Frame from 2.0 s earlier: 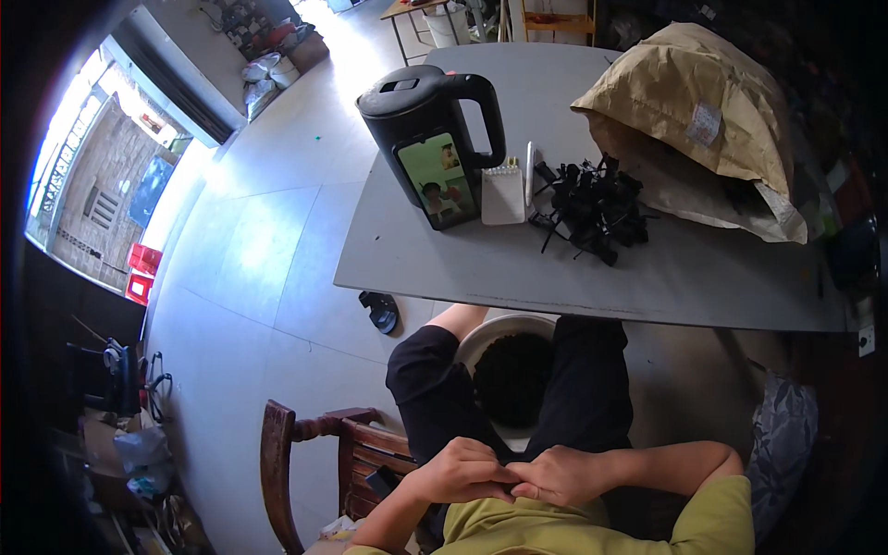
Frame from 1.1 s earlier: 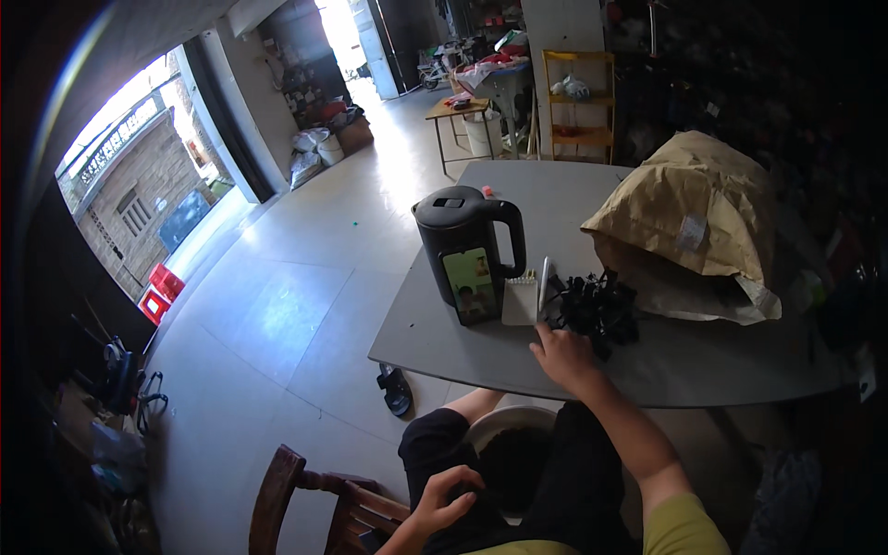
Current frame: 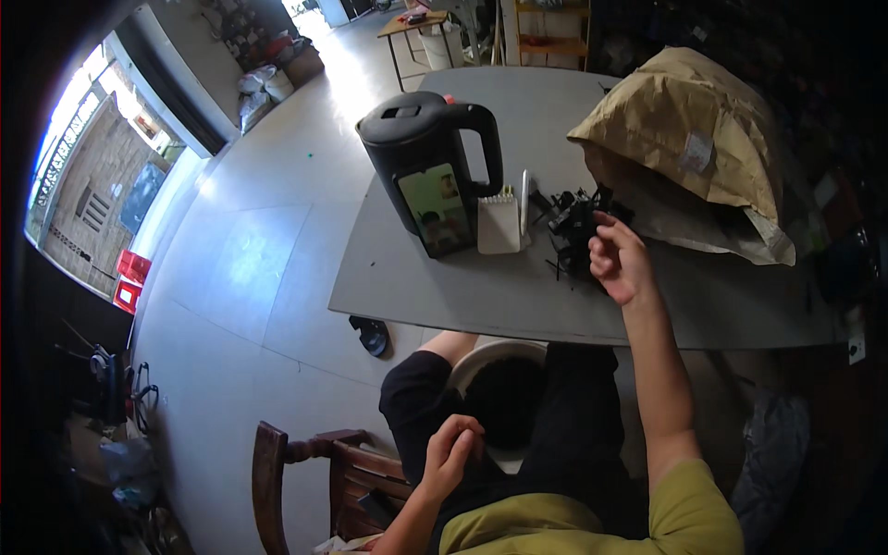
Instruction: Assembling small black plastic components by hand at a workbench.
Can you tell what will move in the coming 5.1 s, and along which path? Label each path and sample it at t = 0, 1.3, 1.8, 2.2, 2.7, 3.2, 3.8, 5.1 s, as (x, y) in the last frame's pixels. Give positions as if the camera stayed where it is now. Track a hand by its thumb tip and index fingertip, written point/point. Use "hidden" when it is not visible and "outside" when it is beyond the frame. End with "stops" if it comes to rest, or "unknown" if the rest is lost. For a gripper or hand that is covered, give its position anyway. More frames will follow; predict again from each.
small black plastic component: (592, 222) (503, 428) (502, 442) (520, 449) (518, 479) (515, 507) (486, 436) hidden
left hand: (470, 430)/(480, 430) (508, 439)/(509, 431) (505, 451)/(508, 434) (511, 465)/(514, 444) (522, 476)/(517, 456) (512, 513)/(519, 494) (508, 440)/(513, 429) (500, 435)/(503, 433)
right hand: (600, 227)/(594, 214) (507, 430)/(500, 405) (517, 451)/(513, 439) (549, 448)/(521, 436) (523, 450)/(519, 463) (521, 504)/(515, 516) (602, 318)/(606, 308) (650, 264)/(642, 264)

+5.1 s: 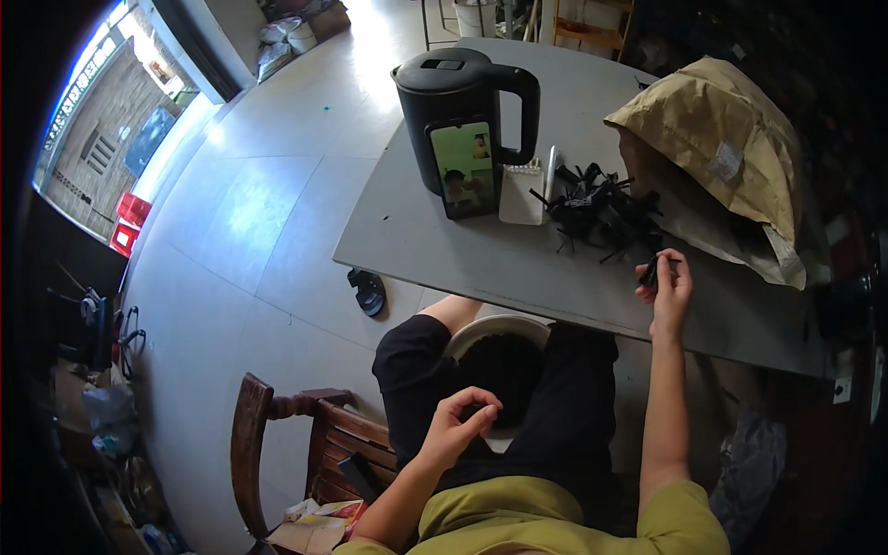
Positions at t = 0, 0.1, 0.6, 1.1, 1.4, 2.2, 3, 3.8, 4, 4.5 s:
small black plastic component: (652, 272) (635, 281) (534, 387) (511, 420) (508, 428) (515, 502) (476, 440) hidden hidden hidden
small black plastic component: hidden hidden (646, 269) (646, 269) (646, 269) (646, 269) (633, 285) (605, 315) (564, 360) (532, 396)
left hand: (497, 409)/(500, 407) (497, 409)/(499, 408) (531, 404)/(525, 374) (521, 423)/(520, 410) (496, 420)/(501, 420) (512, 511)/(515, 487) (507, 445)/(494, 443) (535, 414)/(527, 390) (542, 396)/(537, 373) (531, 411)/(532, 390)
right hand: (666, 257)/(658, 256) (652, 266)/(641, 267) (555, 371)/(551, 366) (513, 406)/(521, 413) (501, 438)/(512, 411) (521, 501)/(513, 501) (628, 301)/(621, 286) (612, 322)/(602, 321) (595, 353)/(567, 355) (531, 406)/(535, 405)

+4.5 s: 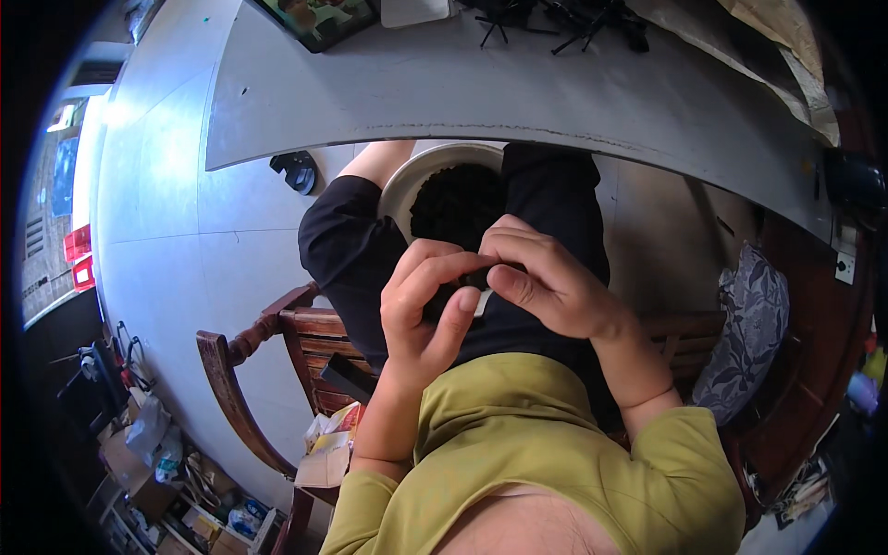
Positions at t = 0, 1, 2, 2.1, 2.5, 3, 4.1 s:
small black plastic component: (476, 277) (497, 295) hidden hidden hidden hidden hidden
small black plastic component: hidden hidden (574, 26) (576, 32) (464, 254) (467, 282) (648, 161)
left hand: (485, 291)/(481, 259) (491, 319)/(486, 289) (465, 300)/(472, 262) (461, 297)/(468, 262) (465, 281)/(457, 236) (460, 290)/(468, 284) (624, 149)/(606, 115)
right hand: (482, 287)/(493, 275) (518, 260)/(488, 285) (580, 58)/(565, 42) (578, 55)/(567, 44) (500, 280)/(499, 268) (462, 302)/(449, 253) (593, 256)/(621, 155)

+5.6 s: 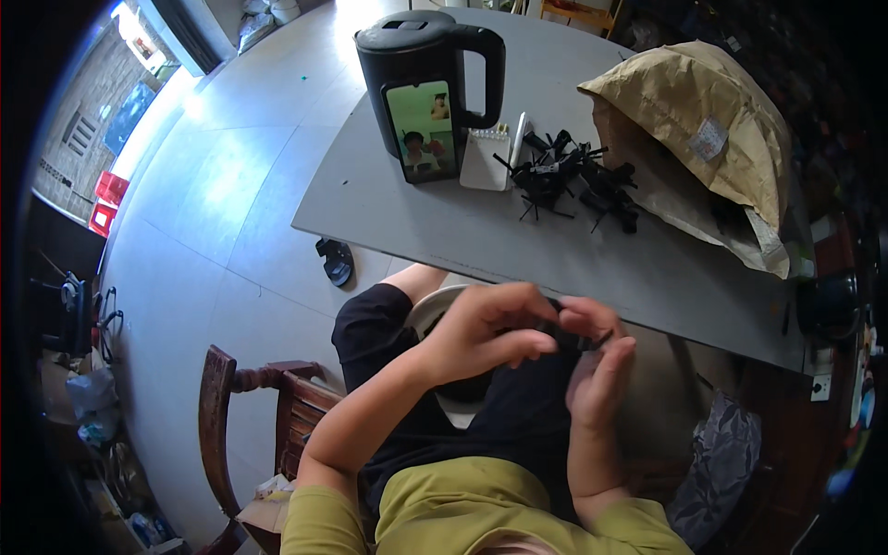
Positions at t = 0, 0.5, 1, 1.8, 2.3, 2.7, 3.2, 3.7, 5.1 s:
small black plastic component: (572, 330) (630, 323) (622, 301) (496, 417) hidden hidden hidden hidden hidden
small black plastic component: hidden hidden hidden (598, 203) (596, 203) (594, 226) (521, 332) (498, 350) (487, 399)
left hand: (549, 344)/(547, 328) (549, 287)/(553, 272) (563, 329)/(577, 282) (489, 436)/(498, 407) (455, 372)/(454, 375) (484, 334)/(488, 329) (505, 354)/(508, 333) (496, 357)/(501, 359) (474, 415)/(482, 395)
right hand: (638, 342)/(577, 306) (660, 341)/(629, 291) (633, 318)/(615, 286) (497, 429)/(486, 412) (597, 219)/(607, 206) (596, 243)/(603, 228) (530, 333)/(510, 305) (498, 366)/(502, 329) (520, 369)/(514, 357)

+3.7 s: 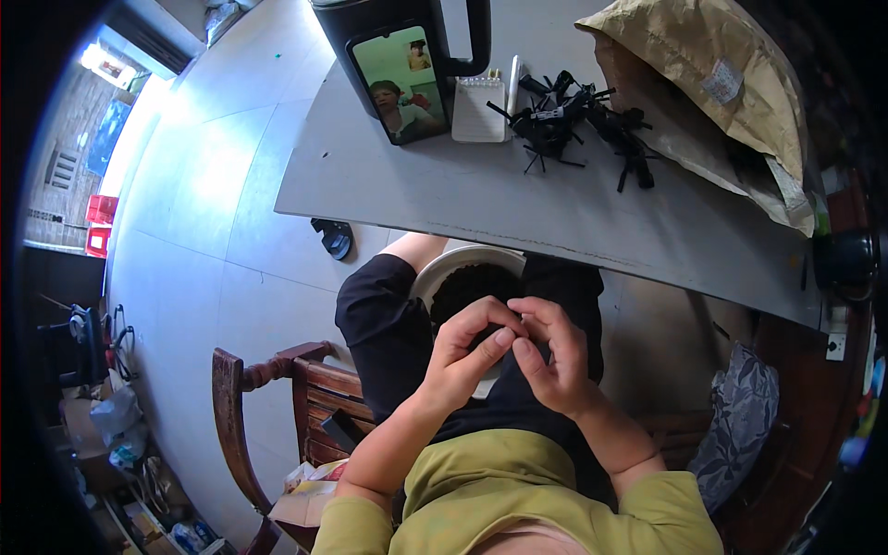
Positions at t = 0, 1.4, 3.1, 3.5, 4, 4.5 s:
small black plastic component: (516, 334) (508, 392) hidden hidden hidden hidden
small black plastic component: hidden hidden (493, 351) (519, 363) (504, 416) (487, 375)
left hand: (513, 333)/(519, 334) (494, 399)/(501, 376) (491, 346)/(497, 342) (511, 384)/(512, 362) (499, 435)/(508, 409) (491, 384)/(492, 365)
right hand: (516, 341)/(517, 300) (541, 343)/(532, 330) (492, 356)/(493, 317) (545, 351)/(519, 351) (512, 428)/(494, 423) (576, 255)/(584, 252)

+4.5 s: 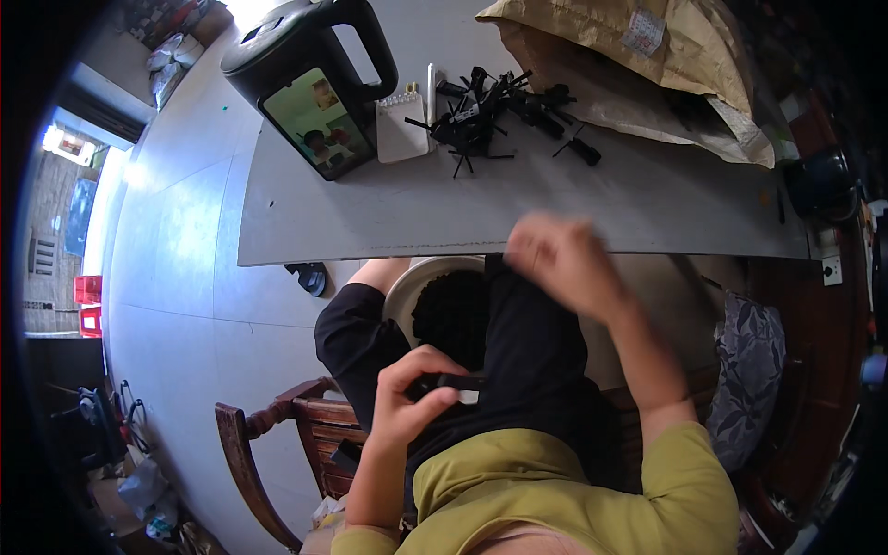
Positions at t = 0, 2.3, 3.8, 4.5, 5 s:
small black plastic component: (584, 151) (491, 371) hidden hidden hidden
small black plastic component: hidden hidden (496, 150) (460, 338) (451, 363)
left hand: (459, 392)/(459, 372) (498, 388)/(481, 367) (478, 363)/(473, 344) (467, 349)/(463, 325) (443, 345)/(448, 332)
right hand: (523, 247)/(533, 242) (478, 345)/(488, 364) (498, 156)/(503, 139) (467, 323)/(438, 302) (448, 363)/(437, 331)

